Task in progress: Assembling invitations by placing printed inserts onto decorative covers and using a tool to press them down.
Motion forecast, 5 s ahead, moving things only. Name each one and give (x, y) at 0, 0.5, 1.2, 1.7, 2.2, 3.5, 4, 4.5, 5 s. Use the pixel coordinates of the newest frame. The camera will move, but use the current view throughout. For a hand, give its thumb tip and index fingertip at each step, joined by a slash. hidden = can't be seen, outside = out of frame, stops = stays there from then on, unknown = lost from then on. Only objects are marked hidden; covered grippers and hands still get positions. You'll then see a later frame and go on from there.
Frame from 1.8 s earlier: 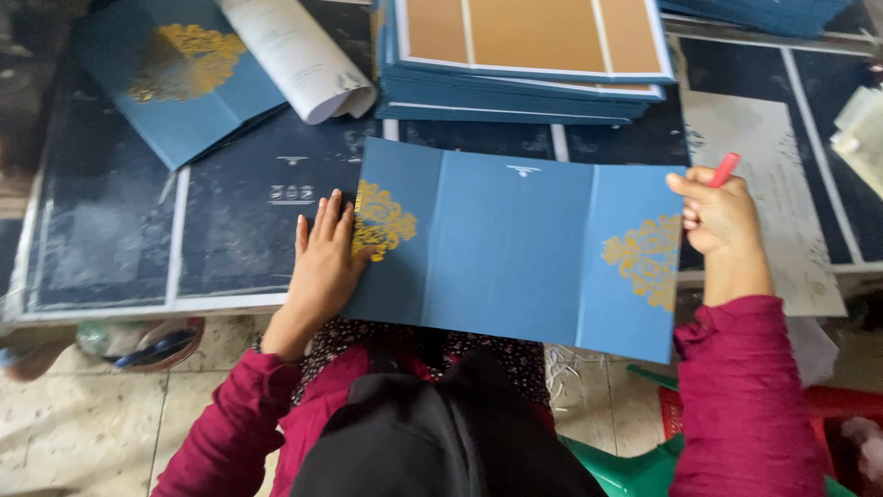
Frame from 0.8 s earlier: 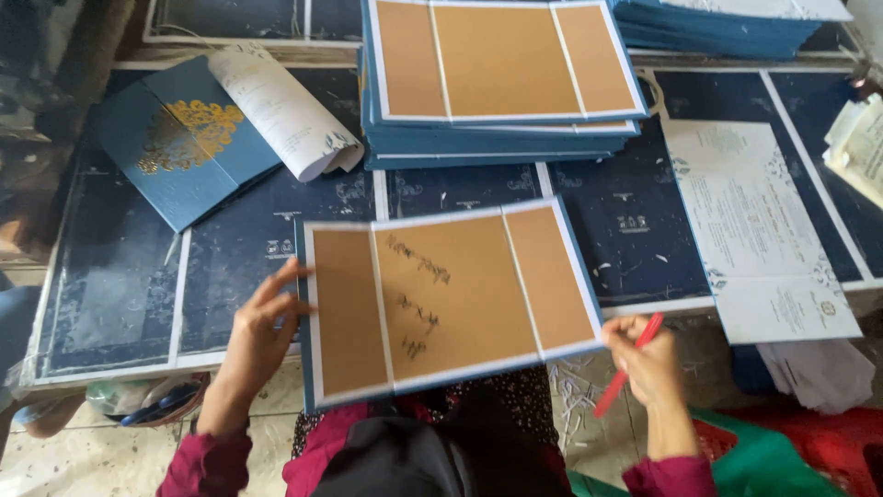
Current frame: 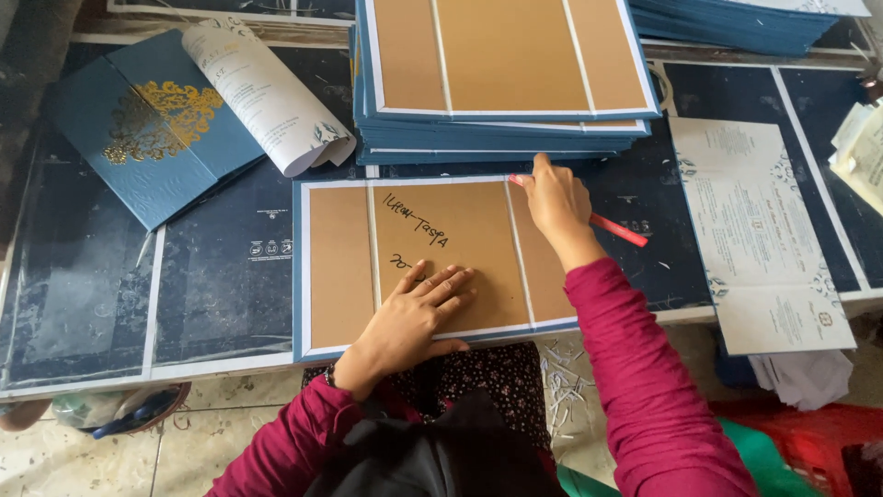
red stick tool: (586, 214) (583, 231) (629, 373) (491, 370) (481, 331) (562, 341) (559, 326) (561, 347) (564, 354)
left hand: (468, 351)/(471, 297) (470, 346)/(470, 296) (470, 350)/(475, 284) (390, 368)/(379, 280) (387, 363)/(383, 291) (501, 324)/(499, 325) (503, 329)/(499, 323) (455, 293)/(450, 270) (289, 89)/(265, 98)
right hand: (524, 178)/(537, 179) (513, 193)/(519, 195) (535, 326)/(545, 329) (395, 352)/(408, 344) (394, 312)/(404, 317) (528, 327)/(530, 321) (531, 326)/(532, 320) (531, 315)/(533, 314) (537, 318)/(537, 316)

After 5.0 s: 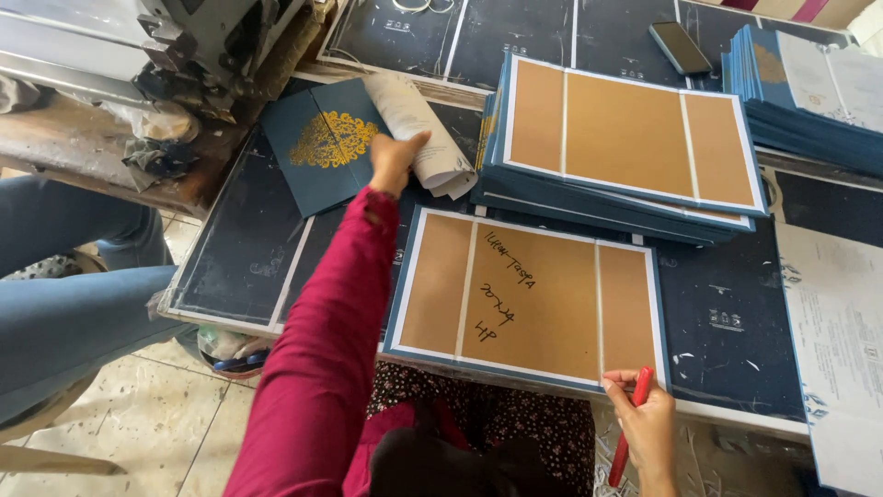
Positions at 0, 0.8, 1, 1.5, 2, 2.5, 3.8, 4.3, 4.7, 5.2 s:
red stick tool: (629, 425) (524, 386) (528, 395) (606, 411) (674, 424) (734, 436) (691, 424) (696, 408) (699, 409) (698, 417)
white printed insert sheet: (421, 135) (494, 188) (517, 205) (644, 422) (647, 388) (555, 296) (529, 297) (533, 297) stops
left hand: (431, 134)/(409, 138) (481, 224)/(479, 209) (503, 249)/(503, 230) (553, 330)/(563, 288) (519, 304)/(513, 300) (386, 314)/(382, 315) (379, 330)/(375, 329) (379, 333)/(374, 332) (381, 335)/(375, 333) (453, 342)/(442, 312)
right hand: (606, 381)/(607, 380) (518, 318)/(506, 322) (523, 334)/(524, 342) (544, 319)/(552, 324) (641, 324)/(643, 327) (712, 396)/(717, 401) (667, 396)/(670, 393) (668, 395)/(673, 398) (666, 396)/(671, 400) (662, 393)/(664, 383)

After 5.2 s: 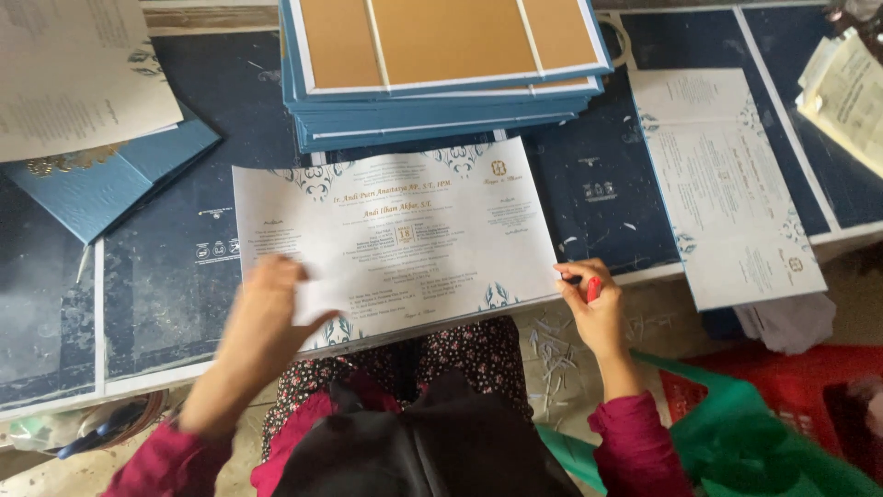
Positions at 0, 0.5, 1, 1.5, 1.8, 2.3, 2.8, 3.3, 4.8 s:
red stick tool: (593, 290) (587, 290) (586, 290) (577, 284) (586, 270) (585, 269) (584, 271) (618, 326) (500, 305)
white printed insert sheet: (400, 242) (401, 248) (398, 246) (401, 241) (402, 241) (401, 245) (399, 248) (367, 256) (394, 244)
left hand: (337, 312)/(313, 285) (537, 220)/(529, 163) (539, 214)/(523, 153) (349, 239)/(313, 170) (304, 239)/(267, 175) (308, 239)/(274, 181) (307, 234)/(271, 181) (441, 331)/(413, 247) (481, 311)/(460, 238)
right hand: (559, 279)/(558, 269) (557, 282)/(554, 261) (556, 285)/(554, 263) (556, 279)/(564, 274) (562, 278)/(567, 277) (562, 275)/(567, 280) (563, 267)/(569, 266) (624, 243)/(615, 249) (495, 304)/(494, 282)

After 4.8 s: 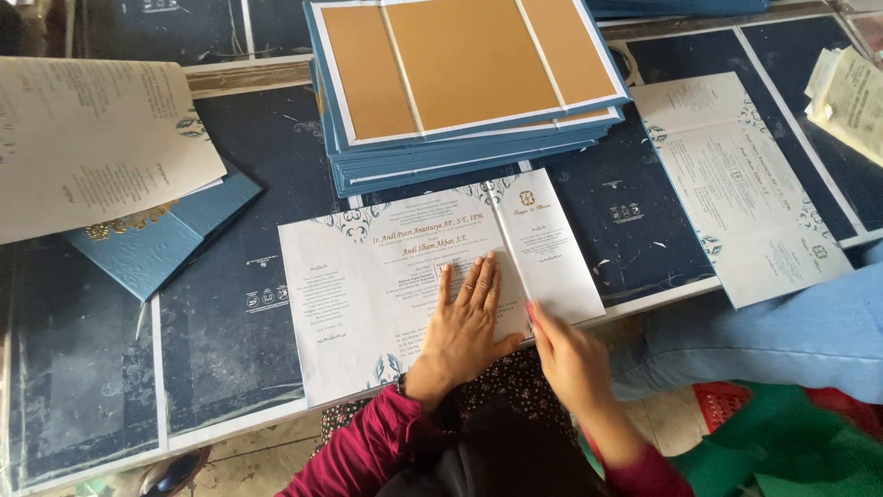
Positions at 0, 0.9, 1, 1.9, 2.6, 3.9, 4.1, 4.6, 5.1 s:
red stick tool: (541, 331) (541, 335) (535, 324) (429, 255) (540, 318) (513, 266) (516, 264) (535, 328) (415, 443)
white printed insert sheet: (441, 283) (441, 283) (441, 283) (443, 280) (434, 284) (447, 281) (474, 283) (440, 285) (425, 288)
left hand: (526, 340)/(498, 269) (527, 338)/(497, 264) (505, 325)/(487, 273) (321, 343)/(289, 309) (316, 415)/(298, 396) (318, 376)/(310, 387) (369, 357)/(362, 361) (311, 397)/(307, 386) (312, 355)/(286, 350)
right hand: (536, 331)/(532, 309) (540, 347)/(537, 320) (535, 334)/(534, 309) (434, 267)/(418, 245) (522, 275)/(520, 253) (513, 273)/(516, 249) (514, 272)/(517, 249) (518, 277)/(511, 259) (389, 396)/(386, 370)

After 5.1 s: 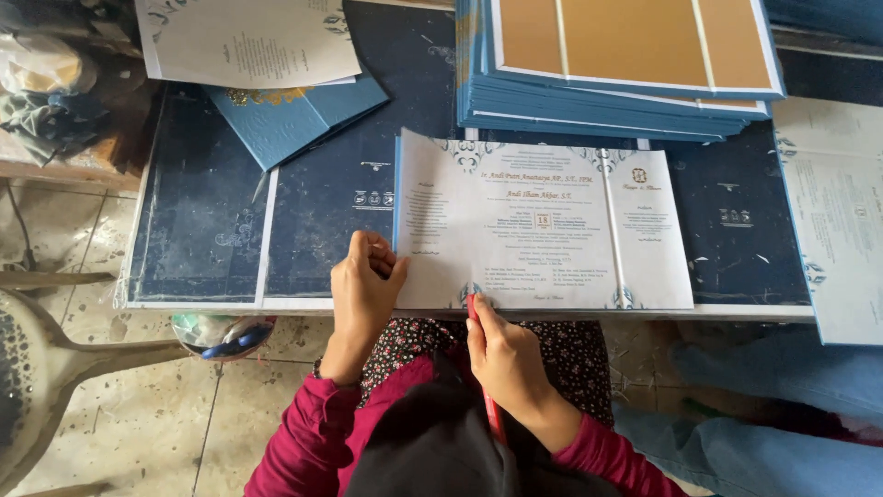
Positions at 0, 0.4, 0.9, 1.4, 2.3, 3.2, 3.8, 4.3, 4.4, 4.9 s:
red stick tool: (486, 370) (477, 302) (485, 337) (477, 311) (483, 254) (682, 289) (715, 197) (718, 239) (702, 196) (690, 274)
left hand: (404, 265)/(384, 252) (407, 265)/(390, 249) (409, 267)/(393, 247) (401, 268)/(386, 248) (400, 268)/(386, 246) (390, 258)/(384, 241) (385, 257)/(382, 242) stops
right hand: (470, 321)/(471, 297) (464, 232)/(468, 211) (473, 273)/(474, 250) (472, 233)/(468, 213) (463, 171)/(459, 148) (677, 303)/(682, 279) (659, 164)/(650, 158) (657, 215)/(645, 202) (646, 171)/(634, 160) (628, 267)/(610, 257)

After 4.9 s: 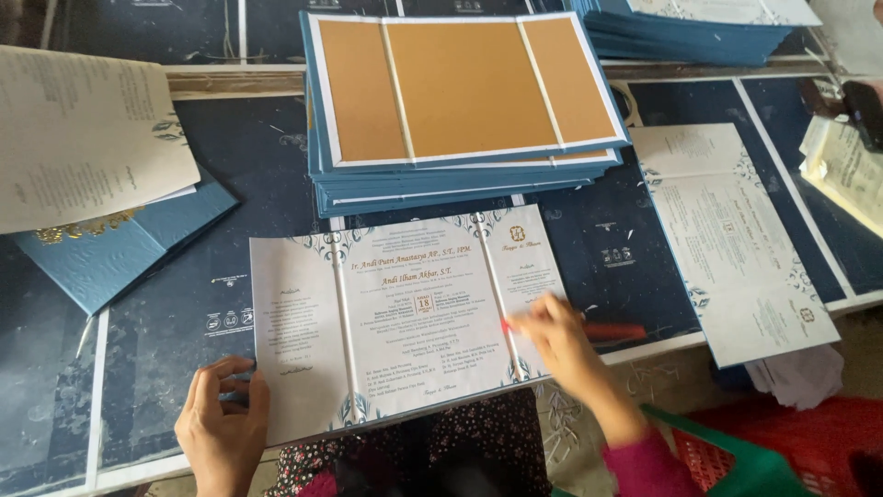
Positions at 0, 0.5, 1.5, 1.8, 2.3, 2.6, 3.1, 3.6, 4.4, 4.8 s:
red stick tool: (582, 330) (551, 356) (456, 240) (454, 366) (419, 260) (418, 370) (375, 370) (358, 267) (360, 377) (345, 265)
left hand: (253, 379)/(249, 369) (261, 375)/(248, 369) (267, 374)/(254, 370) (261, 377)/(254, 373) (253, 379)/(252, 376) (255, 377)/(253, 381) (248, 381)/(248, 377) (247, 383)/(249, 374) (236, 386)/(220, 371) (256, 392)/(251, 356)
right hand: (524, 330)/(505, 324) (493, 364)/(475, 356) (397, 234)/(380, 233) (396, 385)/(377, 378) (364, 261)/(344, 259) (363, 390)/(337, 390) (326, 390)/(302, 402) (305, 265)/(276, 269) (303, 407)/(300, 418) (249, 264)/(249, 255)

